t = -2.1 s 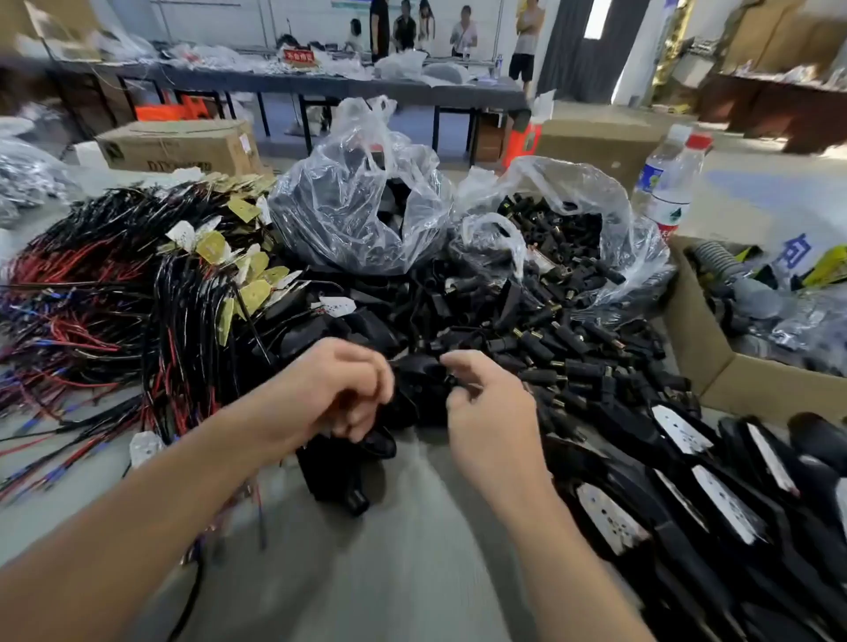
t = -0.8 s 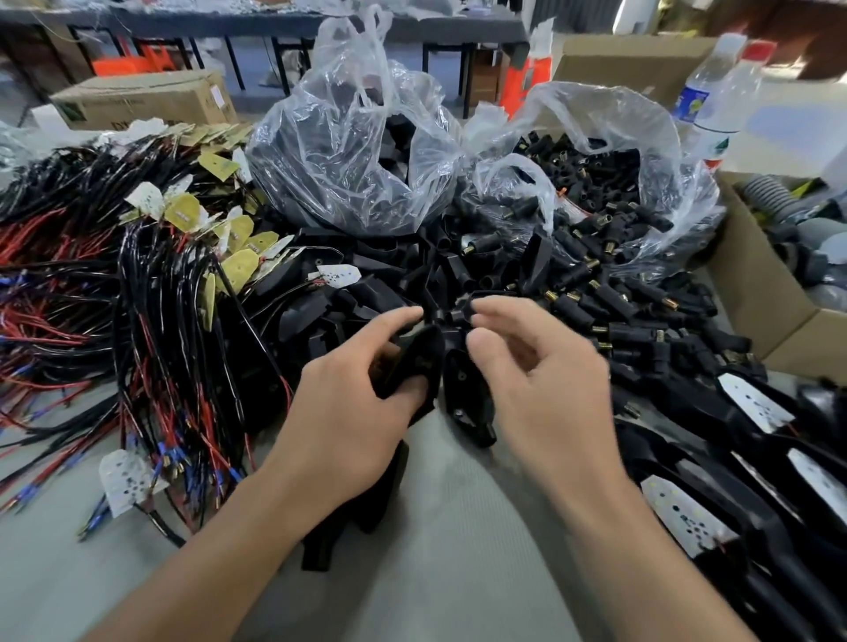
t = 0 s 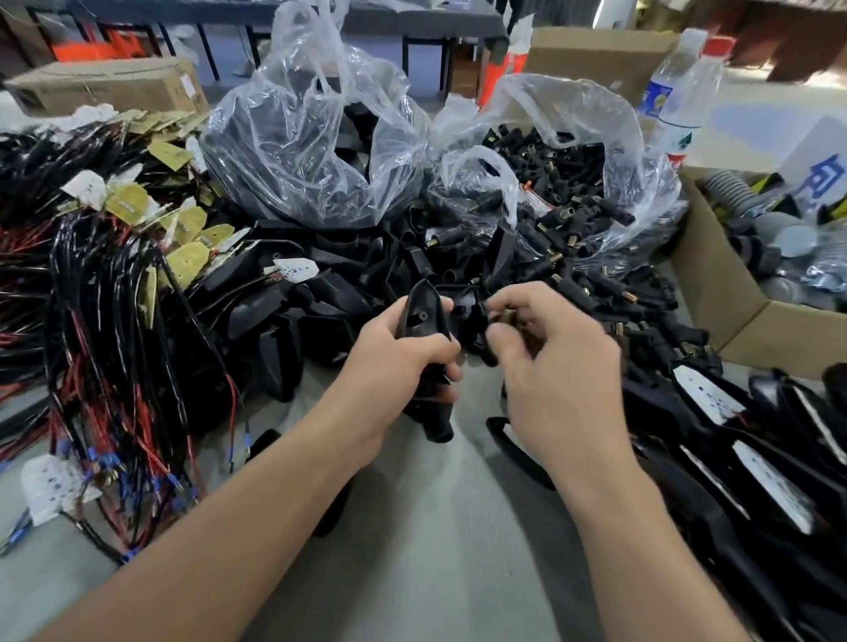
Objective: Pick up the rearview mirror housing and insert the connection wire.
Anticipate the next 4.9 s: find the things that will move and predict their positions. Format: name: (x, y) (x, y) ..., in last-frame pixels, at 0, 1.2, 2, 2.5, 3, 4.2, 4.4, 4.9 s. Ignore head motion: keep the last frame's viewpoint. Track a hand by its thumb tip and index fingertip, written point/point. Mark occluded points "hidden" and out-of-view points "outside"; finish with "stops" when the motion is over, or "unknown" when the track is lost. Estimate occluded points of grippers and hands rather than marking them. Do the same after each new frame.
black mirror housing: (426, 338) (146, 244) (343, 310) (386, 347) (391, 349) (404, 361) (401, 350) (401, 333)
black mirror housing: (468, 322) (419, 411) stops
connection wire with LED board: hidden hidden (486, 292) (538, 264) (525, 285) (424, 275) (425, 290) (447, 305)
left hand: (453, 355)/(460, 317) (153, 217)/(186, 227) (343, 280)/(371, 296) (404, 334)/(418, 331) (414, 348)/(426, 332) (408, 317)/(440, 354) (397, 312)/(441, 341) (381, 300)/(444, 326)
right hand: (499, 327)/(491, 308) (202, 346)/(216, 344) (454, 311)/(439, 333) (458, 298)/(446, 320) (444, 315)/(440, 318) (394, 366)/(427, 388) (412, 347)/(425, 371) (405, 393)/(431, 425)

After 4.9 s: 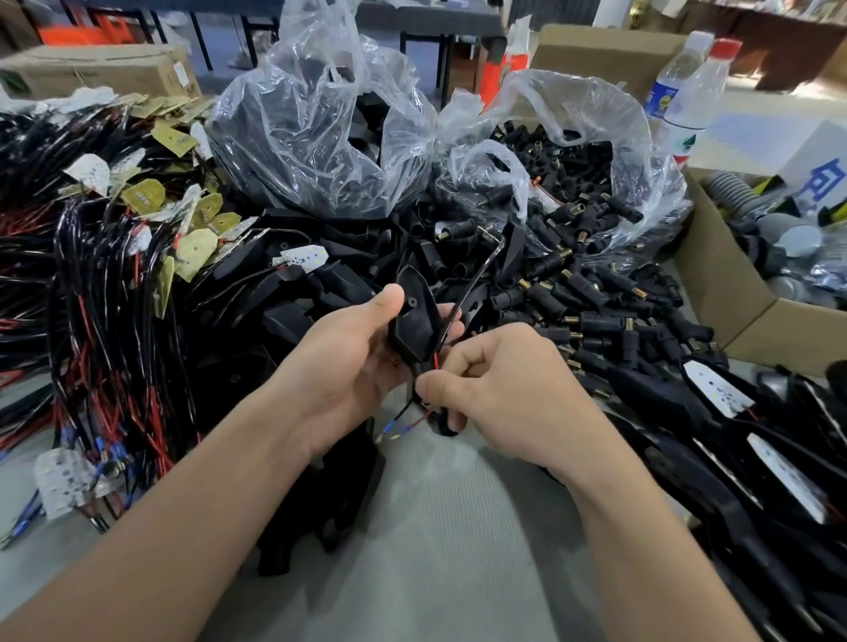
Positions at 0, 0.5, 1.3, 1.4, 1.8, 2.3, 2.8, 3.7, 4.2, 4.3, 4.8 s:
black mirror housing: (416, 322) (420, 354) (423, 342) (420, 335) (418, 311) (413, 303) (410, 304) (357, 269) (366, 275) (385, 287) (393, 296)
connection wire with LED board: (463, 294) (443, 280) (453, 256) (449, 251) (448, 258) (455, 260) (456, 264) (423, 315) (455, 346) (558, 367) (536, 369)
left hand: (395, 289)/(459, 316) (427, 304)/(448, 346) (431, 321)/(446, 311) (427, 311)/(448, 305) (424, 312)/(440, 283) (410, 294)/(424, 256) (400, 287)/(408, 256) (329, 251)/(353, 232) (338, 255)/(360, 225) (356, 264)/(377, 230) (374, 275)/(391, 237)
right hand: (421, 381)/(447, 413) (453, 312)/(451, 352) (448, 333)/(436, 342) (451, 332)/(438, 344) (430, 333)/(447, 369) (437, 324)/(438, 334) (454, 374)/(433, 355) (520, 414)/(498, 412) (510, 319)/(509, 261) (409, 339)/(419, 266) (443, 334)/(449, 344)

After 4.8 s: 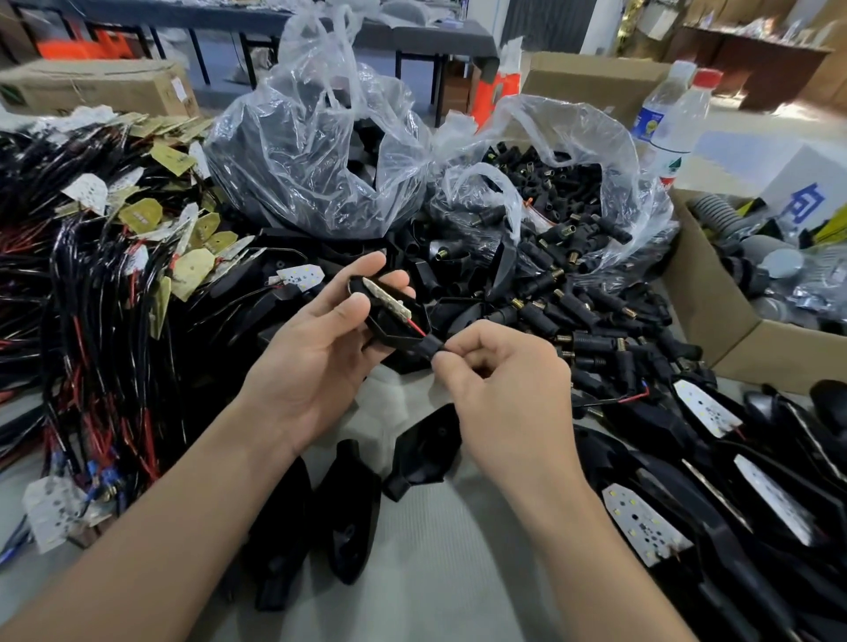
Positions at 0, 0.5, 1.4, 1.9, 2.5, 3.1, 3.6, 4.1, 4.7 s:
black mirror housing: (389, 318) (405, 313) (396, 355) (387, 359) (395, 372) (407, 342) (405, 345) (394, 356) (393, 339)
connection wire with LED board: (529, 390) (529, 384) (540, 384) (540, 389) (542, 392) (548, 385) (544, 388) (544, 399) (541, 400)
left hand: (370, 297)/(387, 260) (384, 316)/(401, 274) (387, 316)/(398, 340) (381, 312)/(405, 330) (405, 346)/(430, 338) (397, 317)/(431, 316) (398, 336)/(421, 318) (386, 340)/(421, 321) (384, 297)/(407, 308)
right hand: (438, 355)/(443, 366) (477, 322)/(468, 362) (452, 332)/(476, 368) (434, 343)/(462, 376) (449, 344)/(452, 366) (475, 330)/(466, 345) (472, 341)/(466, 356) (451, 349)/(436, 366) (458, 360)/(456, 376)

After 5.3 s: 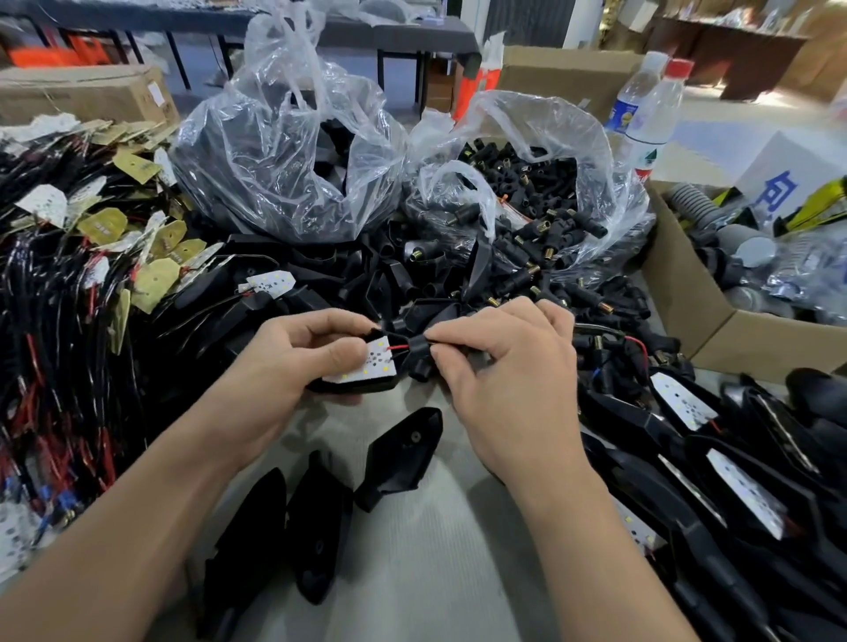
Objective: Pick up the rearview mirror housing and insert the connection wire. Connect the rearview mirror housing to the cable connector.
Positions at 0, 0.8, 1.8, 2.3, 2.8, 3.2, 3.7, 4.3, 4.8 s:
black mirror housing: (357, 369) (400, 458) (501, 550) (485, 607) (480, 607) (480, 607) (493, 613) (488, 613) (478, 616)
connection wire with LED board: (523, 338) (453, 291) (347, 418) (352, 484) (360, 473) (353, 485) (364, 481) (360, 480) (354, 495)
black cable connector with brass tip: hidden hidden hidden (460, 352) (449, 324) (448, 328) (463, 323) (458, 325) (437, 343)
left hand: (366, 349)/(379, 333) (427, 428)/(418, 420) (284, 296)/(322, 293) (380, 333)/(392, 315) (386, 350)/(377, 322) (370, 351)/(381, 337) (378, 342)/(387, 317) (394, 347)/(393, 335) (395, 360)/(399, 357)
right hand: (434, 344)/(427, 338) (453, 317)/(456, 267) (369, 434)/(385, 465) (464, 377)/(440, 343) (436, 324)/(448, 312) (437, 328)/(441, 315) (447, 336)/(451, 311) (446, 336)/(446, 314) (419, 362)/(417, 336)

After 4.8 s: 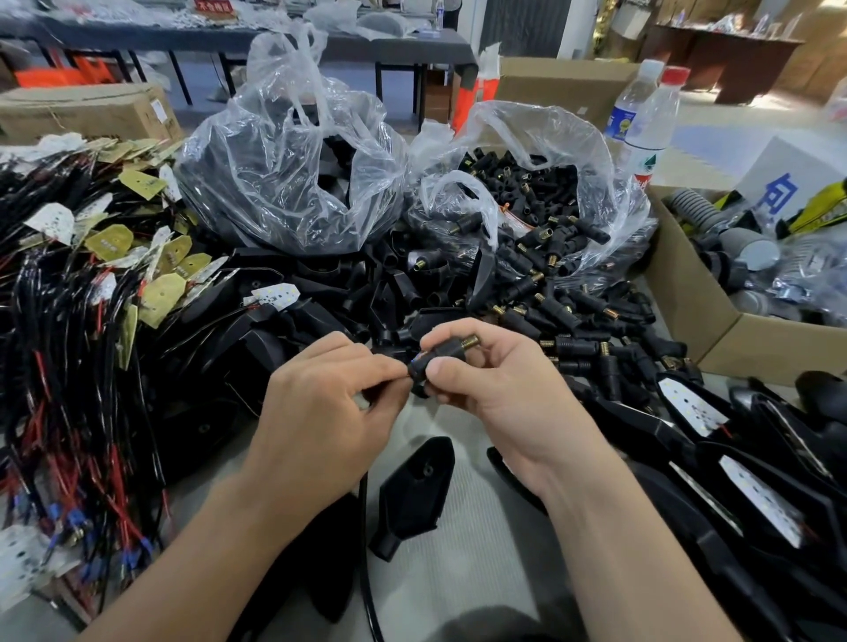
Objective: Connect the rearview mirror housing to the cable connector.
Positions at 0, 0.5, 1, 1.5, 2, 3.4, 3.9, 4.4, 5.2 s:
connection wire with LED board: (363, 510) (394, 490) (393, 488) (402, 487) (409, 485) (388, 515) (414, 516) (424, 504) (403, 505)
black cable connector with brass tip: (443, 353) (442, 352) (404, 335) (426, 346) (432, 351) (419, 381) (414, 383) (404, 375) (385, 352)
left hand: (402, 372)/(405, 368) (409, 373)/(408, 321) (398, 367)/(402, 332) (418, 390)/(402, 327) (411, 378)/(416, 381) (428, 392)/(430, 370) (419, 392)/(434, 378) (411, 376)/(418, 361) (383, 356)/(390, 333)
right hand: (426, 373)/(423, 347) (425, 362)/(440, 342) (431, 366)/(432, 319) (427, 342)/(430, 330) (430, 342)/(439, 332) (449, 338)/(442, 355) (436, 349)/(435, 316) (406, 366)/(411, 349) (430, 357)/(427, 382)

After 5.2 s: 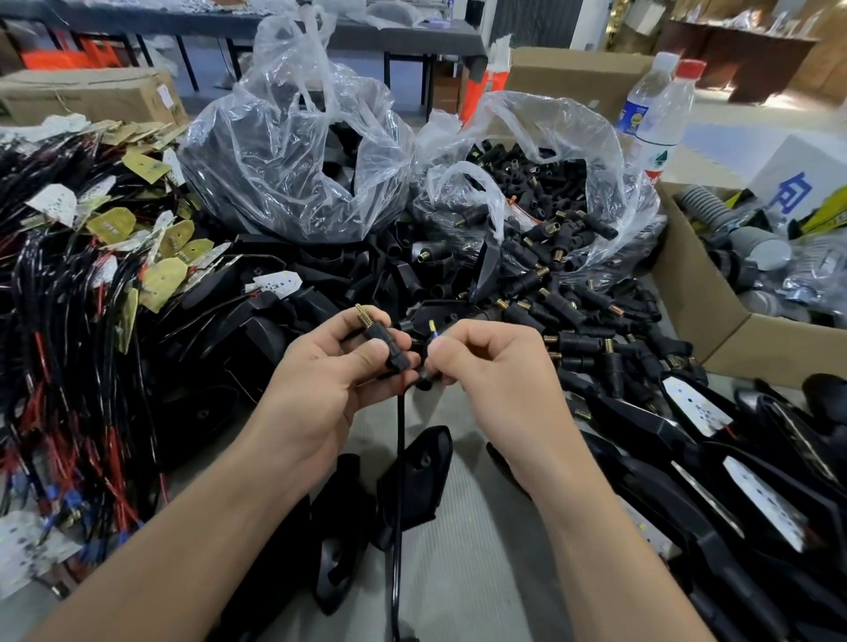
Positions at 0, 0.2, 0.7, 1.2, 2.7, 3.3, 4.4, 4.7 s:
connection wire with LED board: (400, 496) (390, 496) (382, 498) (379, 495) (381, 476) (382, 485) stops
black cable connector with brass tip: (385, 343) (385, 342) (386, 341) (386, 342) (370, 320) (375, 339) stops
left hand: (383, 347)/(392, 324) (383, 341)/(388, 320) (384, 341)/(397, 318) (389, 335)/(400, 323) (363, 316)/(382, 301) (382, 334)/(378, 331) stops
right hand: (431, 349)/(427, 374) (423, 380)/(430, 401) (411, 382)/(426, 405) (400, 371)/(405, 381) (410, 349)/(397, 362) (419, 353)/(426, 381) (409, 359)/(404, 380) (407, 370)/(399, 390)

